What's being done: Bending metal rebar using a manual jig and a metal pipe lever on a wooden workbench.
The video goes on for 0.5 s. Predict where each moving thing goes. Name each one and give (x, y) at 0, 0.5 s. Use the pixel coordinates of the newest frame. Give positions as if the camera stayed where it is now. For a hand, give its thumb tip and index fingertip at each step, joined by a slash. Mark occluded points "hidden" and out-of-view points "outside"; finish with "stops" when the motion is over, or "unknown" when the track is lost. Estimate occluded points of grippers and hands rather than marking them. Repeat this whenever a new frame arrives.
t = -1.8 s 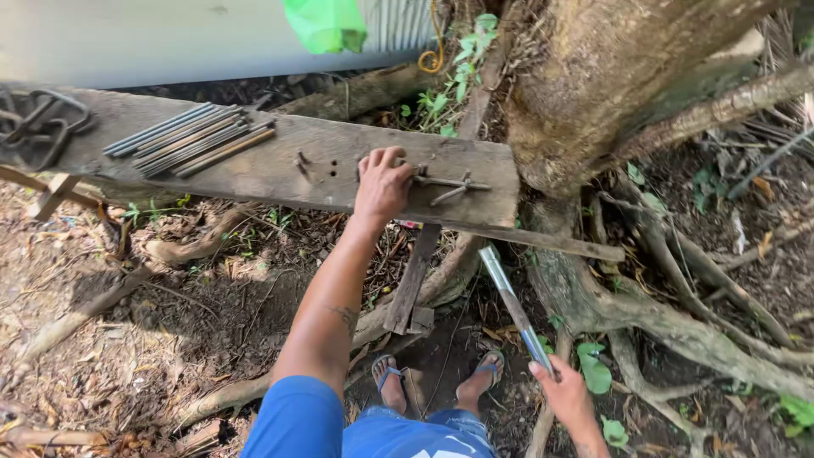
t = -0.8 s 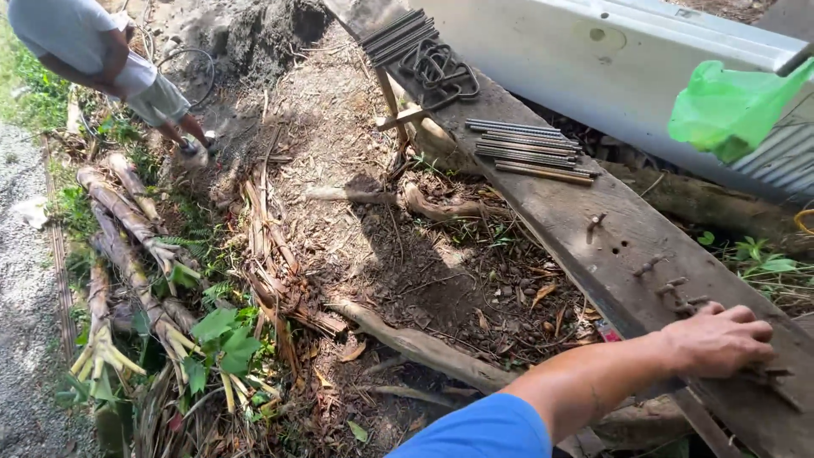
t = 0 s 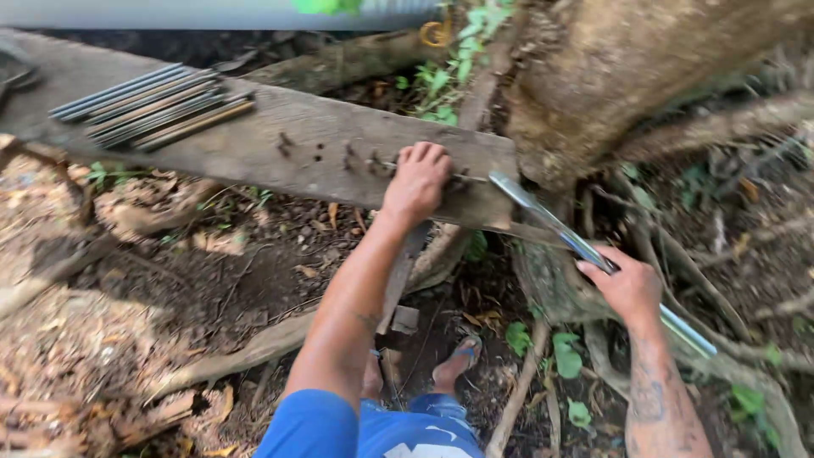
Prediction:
shiny metal pipe: (595, 260) (590, 244)

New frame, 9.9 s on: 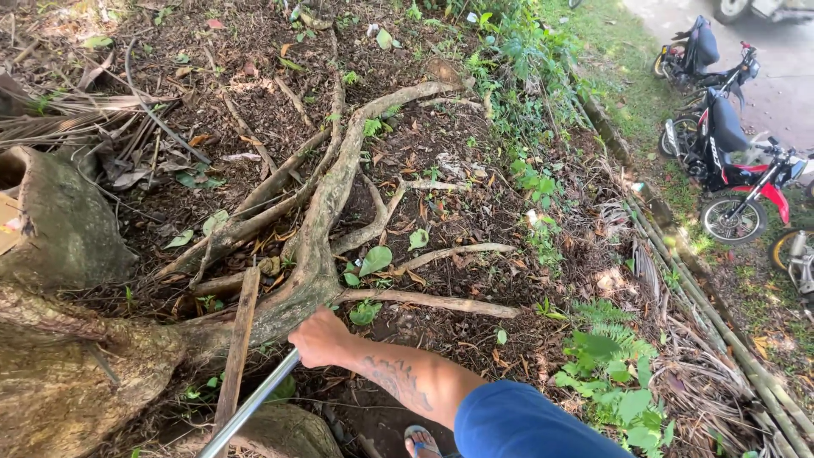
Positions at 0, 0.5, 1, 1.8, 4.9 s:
shiny metal pipe: (252, 405) (256, 398) (270, 385) (246, 402) (363, 445)
right hand: (311, 345)/(315, 346) (310, 349)/(311, 349) (322, 339)/(322, 339) (330, 327)/(332, 323) outside

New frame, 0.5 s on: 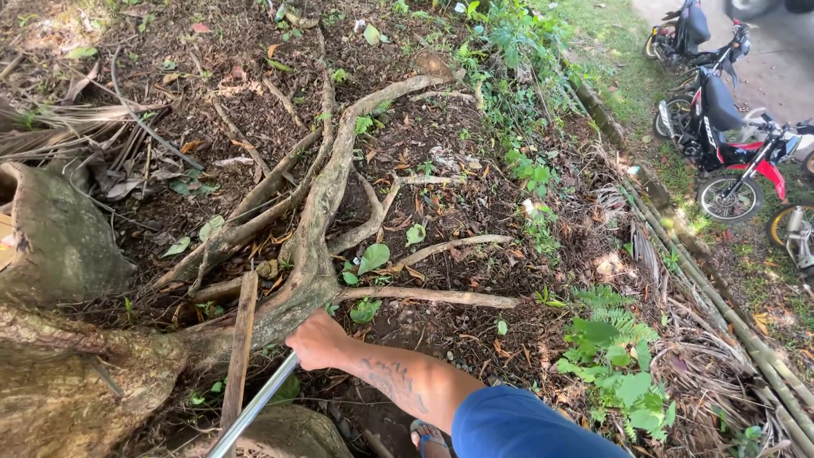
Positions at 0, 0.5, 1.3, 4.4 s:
shiny metal pipe: (256, 403) (269, 389) (246, 408) (364, 446)
right hand: (308, 351)/(309, 352) (321, 341)/(320, 341) (328, 329)/(329, 325) outside

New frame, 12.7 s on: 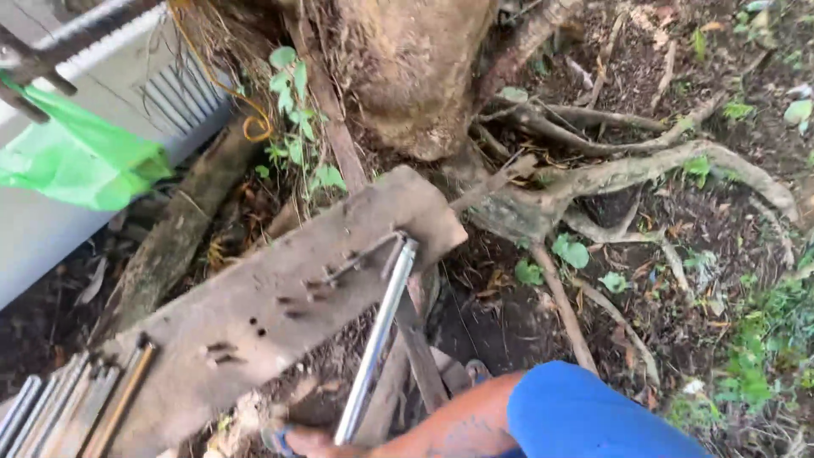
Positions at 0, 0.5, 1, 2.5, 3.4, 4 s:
shiny metal pipe: hidden (395, 384) (402, 377) (435, 385) (435, 376) (426, 368)

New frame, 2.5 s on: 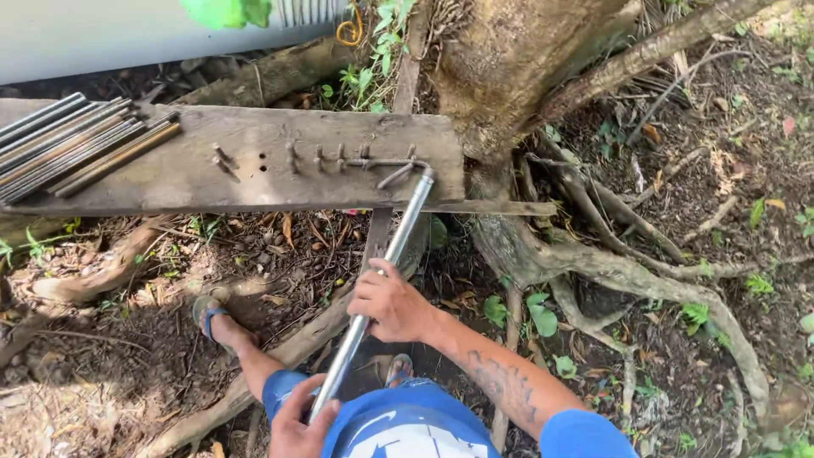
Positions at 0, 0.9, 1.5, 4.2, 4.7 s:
short steel rebar piece: (390, 163) (390, 163) (390, 163) (390, 163) (500, 148)
left hand: (337, 406)/(325, 378) (308, 402)/(313, 400) (307, 392)/(299, 380) unknown
right hand: (363, 321)/(359, 317) (363, 324)/(369, 320) (347, 317)/(360, 316) (484, 162)/(477, 161) (513, 154)/(515, 157)

